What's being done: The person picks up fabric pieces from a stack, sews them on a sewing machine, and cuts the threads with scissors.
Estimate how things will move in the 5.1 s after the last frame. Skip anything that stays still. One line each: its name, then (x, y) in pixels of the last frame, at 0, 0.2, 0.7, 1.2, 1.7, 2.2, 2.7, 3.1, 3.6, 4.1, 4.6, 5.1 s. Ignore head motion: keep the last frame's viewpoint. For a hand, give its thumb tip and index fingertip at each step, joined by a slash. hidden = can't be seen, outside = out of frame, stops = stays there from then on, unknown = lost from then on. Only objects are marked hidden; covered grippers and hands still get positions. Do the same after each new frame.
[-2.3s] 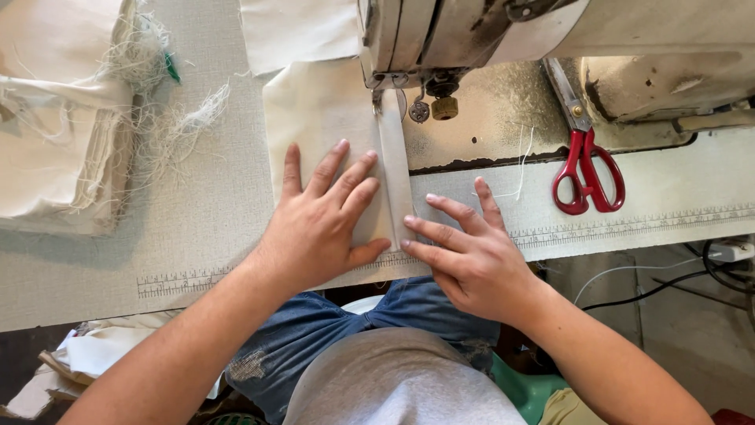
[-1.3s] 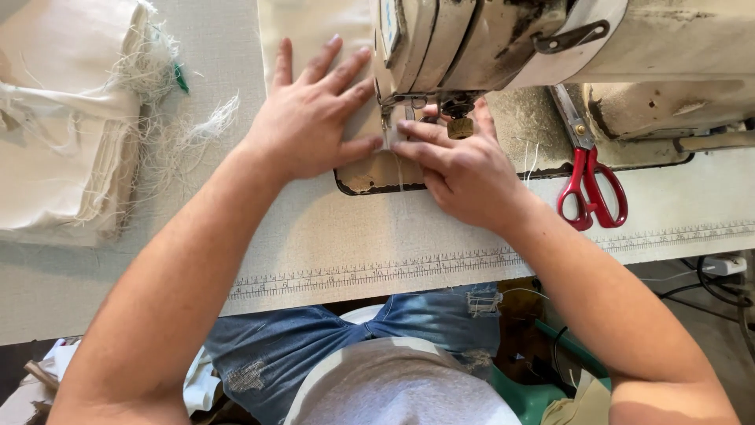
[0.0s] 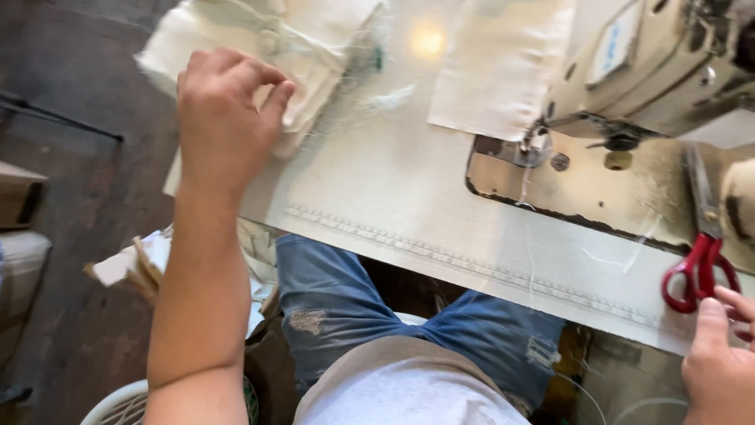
white fabric piece: (295, 89) (273, 97) (194, 69) (417, 222) (445, 216) (553, 235) stops
red-handled scissors: (707, 236) (707, 236) (707, 236) (707, 236) (707, 236) (707, 236) (715, 253) (689, 303) (384, 219) (470, 266) (475, 210) (506, 141)
tied stack of white fabric pieces: (271, 53) (271, 53) (256, 43) (276, 76) (276, 76) (276, 76) (276, 76) (276, 76) (276, 76) (276, 76) (284, 54) (288, 32)
clump of loose white threads: (392, 98) (392, 98) (392, 98) (392, 98) (392, 98) (392, 192) (396, 173) (387, 64) (464, 62) hidden hidden hidden
left hand: (304, 92)/(290, 88) (297, 110)/(272, 86) (243, 69)/(225, 93) (450, 271)/(452, 221) (475, 232)/(453, 169) (372, 207)/(378, 184) (372, 153)/(369, 156) (369, 42)/(372, 57) (445, 34)/(421, 49) (152, 299)/(149, 300) (368, 96)/(387, 85) outside
right hand: (717, 305)/(721, 291) (698, 294)/(703, 284) (570, 294)/(578, 275) (570, 262)/(590, 230) (472, 312)/(521, 249) (606, 298)/(627, 269) (690, 300)/(714, 285) (690, 329)/(672, 347) (430, 230)/(365, 262) (519, 302)/(465, 330) (511, 241)/(454, 270) (470, 205)/(511, 191)

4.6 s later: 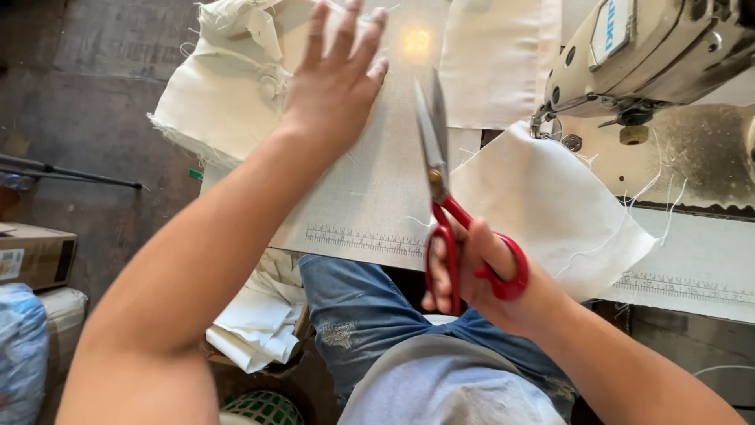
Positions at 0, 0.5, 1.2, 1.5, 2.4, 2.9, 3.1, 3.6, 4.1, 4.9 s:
white fabric piece: (549, 210) (549, 210) (549, 210) (549, 210) (517, 226) (436, 229) (459, 231) (460, 228) (467, 232) (472, 248)
red-handled scissors: (440, 198) (472, 122) (380, 66) (408, 93) (750, 209) (749, 200) stops
tied stack of white fabric pieces: (254, 83) (253, 60) (276, 59) (281, 66) (306, 82) stops
left hand: (340, 108)/(357, 94) outside outside outside (543, 253)/(534, 177) (456, 230)/(424, 166) (476, 199)/(454, 148) (437, 163)/(451, 149) (438, 153)/(450, 160) (444, 181)/(439, 166)
right hand: (485, 223)/(441, 260) (449, 195)/(488, 174) (363, 127)/(413, 99) (401, 159)/(436, 139) (708, 256)/(742, 241) (595, 346)/(648, 298) (662, 335)/(693, 305) (541, 244)/(565, 212) (567, 231)/(572, 224) (561, 236)/(571, 222)

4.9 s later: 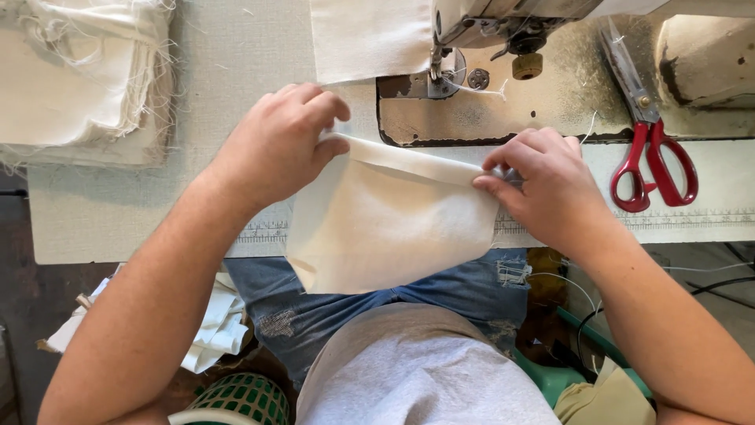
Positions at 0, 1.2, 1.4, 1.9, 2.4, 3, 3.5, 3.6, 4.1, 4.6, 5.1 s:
white fabric piece: (392, 213) (385, 198) (388, 199) (385, 187) (386, 189) (388, 181) (387, 157) (390, 155) (401, 147) (420, 140) (409, 147)
left hand: (346, 145)/(338, 128) (349, 117)/(350, 125) (365, 154)/(349, 141) (434, 181)/(433, 119) (438, 190)/(436, 117) (437, 179)/(432, 106) (434, 163)/(433, 99) (443, 165)/(434, 106) (449, 154)/(439, 108) (445, 222)/(430, 146) (437, 221)/(417, 138)
right hand: (480, 184)/(487, 168) (486, 213)/(489, 213) (473, 230)/(473, 236) (466, 196)/(462, 186) (431, 178)/(433, 106) (429, 162)/(434, 96) (479, 148)/(494, 83) (612, 118)/(622, 88) (712, 137)/outside (486, 214)/(486, 196) (458, 224)/(446, 210)

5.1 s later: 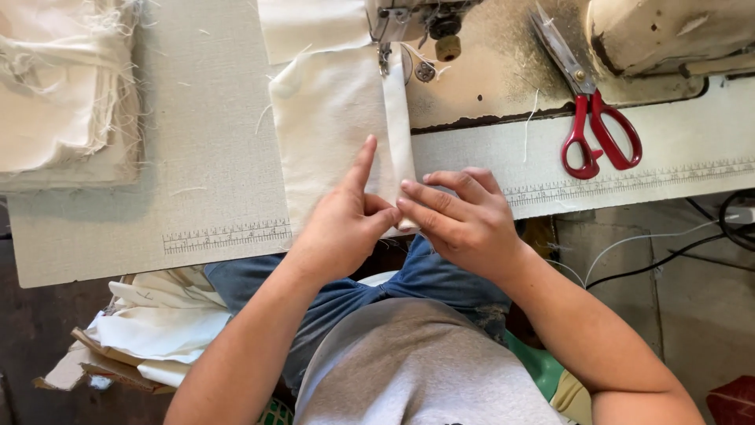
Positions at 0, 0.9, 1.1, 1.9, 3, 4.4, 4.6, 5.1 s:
white fabric piece: (342, 142) (346, 145) (344, 145) (332, 100) (325, 53) (329, 86) stops
thin white cable: (608, 250) (608, 250) (608, 250) (608, 250) (608, 250) (571, 277) (581, 305) (587, 300)
left hand: (393, 213)/(368, 136) (404, 208)/(394, 156) (401, 223)/(395, 175) (387, 183)/(391, 172) (384, 122)/(374, 73) (405, 349)/(427, 319) (443, 342)/(465, 322) (608, 333)/(601, 345)
right hand: (411, 213)/(398, 201) (438, 240)/(411, 228) (438, 245)/(411, 231) (443, 206)/(411, 185) (421, 146)/(395, 127) (557, 305)/(571, 299) (582, 301)/(583, 305) (624, 311)/(636, 273)

